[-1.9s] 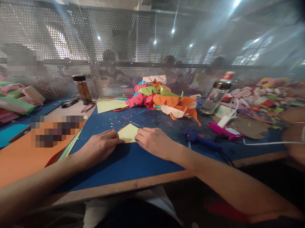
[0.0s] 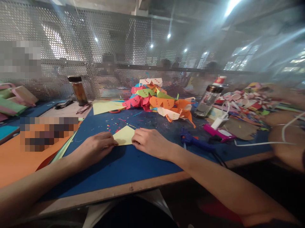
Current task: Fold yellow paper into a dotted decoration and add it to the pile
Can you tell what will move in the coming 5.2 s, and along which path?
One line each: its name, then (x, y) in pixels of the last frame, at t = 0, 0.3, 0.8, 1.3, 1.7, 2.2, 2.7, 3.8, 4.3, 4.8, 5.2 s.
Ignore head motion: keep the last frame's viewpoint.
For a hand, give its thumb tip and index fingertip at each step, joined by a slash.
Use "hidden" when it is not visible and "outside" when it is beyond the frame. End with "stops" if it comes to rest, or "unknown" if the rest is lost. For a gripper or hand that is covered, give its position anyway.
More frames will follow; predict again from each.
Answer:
left hand: (113, 143)/(118, 146) (114, 143)/(117, 146) (113, 142)/(114, 146) (110, 141)/(109, 145) (109, 141)/(107, 144) (106, 142)/(104, 144) (101, 142)/(103, 144) stops
right hand: (134, 142)/(135, 143) (134, 141)/(136, 143) (134, 140)/(136, 142) (134, 140)/(139, 140) (134, 139)/(139, 141) (135, 139)/(140, 141) (136, 139)/(140, 140) (141, 139)/(142, 141) (141, 138)/(144, 140) (142, 137)/(145, 140) (144, 137)/(146, 139)

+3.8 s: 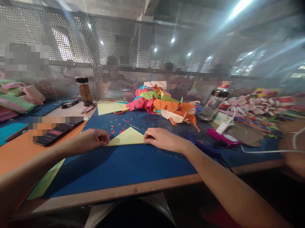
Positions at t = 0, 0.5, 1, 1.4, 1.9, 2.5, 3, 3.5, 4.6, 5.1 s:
left hand: (106, 143)/(106, 145) (107, 143)/(107, 144) (106, 143)/(106, 144) (106, 144)/(105, 144) (106, 144)/(105, 144) (104, 142)/(105, 144) (104, 142)/(108, 147) (112, 143)/(111, 148) (111, 143)/(117, 146) (111, 143)/(120, 145)
right hand: (145, 141)/(146, 143) (145, 140)/(147, 142) (146, 140)/(149, 142) (148, 139)/(149, 142) (151, 140)/(151, 143) (150, 140)/(154, 140) (151, 140)/(152, 140) stops

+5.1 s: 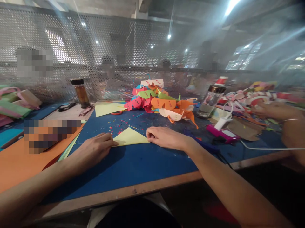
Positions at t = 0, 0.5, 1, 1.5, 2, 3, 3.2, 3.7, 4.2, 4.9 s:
left hand: (109, 145)/(118, 146) (109, 145)/(119, 146) (108, 146)/(121, 145) (108, 145)/(121, 145) (115, 146)/(123, 143) (121, 151)/(127, 145) (121, 152)/(125, 148) (121, 152)/(127, 146) (122, 153)/(128, 147) (119, 154)/(120, 151)
right hand: (150, 138)/(151, 140) (151, 138)/(151, 140) (140, 139)/(142, 141) (134, 142)/(133, 143) (134, 142)/(134, 144) (135, 146)/(127, 145) (139, 146)/(130, 145) (154, 144)/(143, 144) (155, 140)/(146, 140) (141, 147)/(132, 145)

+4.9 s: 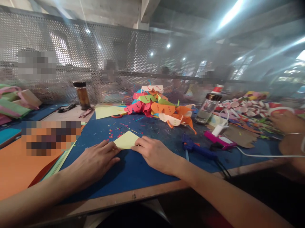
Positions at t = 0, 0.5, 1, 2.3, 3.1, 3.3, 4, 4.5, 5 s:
right hand: (141, 151)/(132, 150) (142, 150)/(132, 150) (141, 149)/(133, 150) (137, 145)/(138, 147) (139, 144)/(138, 146) (141, 143)/(138, 145) (130, 157)/(126, 150) (130, 157)/(128, 150) (141, 153)/(139, 150)

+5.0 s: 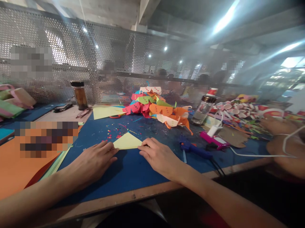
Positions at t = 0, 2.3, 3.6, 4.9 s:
yellow paper sheet: (128, 142) (126, 142) (125, 137) (122, 156)
left hand: (114, 157)/(118, 154) (100, 154)/(103, 155) (123, 134)/(122, 138) (119, 151)/(123, 152)
right hand: (140, 153)/(138, 151) (137, 145)/(138, 147) (144, 119)/(141, 116) (126, 156)/(129, 159)

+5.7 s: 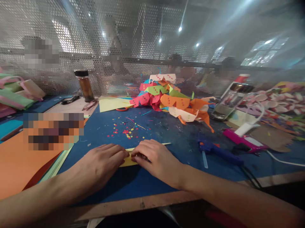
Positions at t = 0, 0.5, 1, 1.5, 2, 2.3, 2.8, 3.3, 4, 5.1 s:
left hand: (121, 161)/(130, 163) (117, 171)/(135, 158) (116, 167)/(130, 166) (118, 171)/(131, 166) (117, 182)/(130, 168) (120, 178)/(131, 164) (119, 179)/(131, 161) (119, 179)/(132, 163) (119, 178)/(132, 164) (108, 177)/(125, 168)
right hand: (133, 158)/(133, 159) (134, 161)/(138, 162) (135, 159)/(138, 159) (135, 160)/(135, 157) (138, 159)/(137, 161) (138, 159)/(137, 162) (137, 160)/(136, 160) (137, 162)/(135, 164) (136, 168)/(137, 169) (148, 164)/(147, 168)

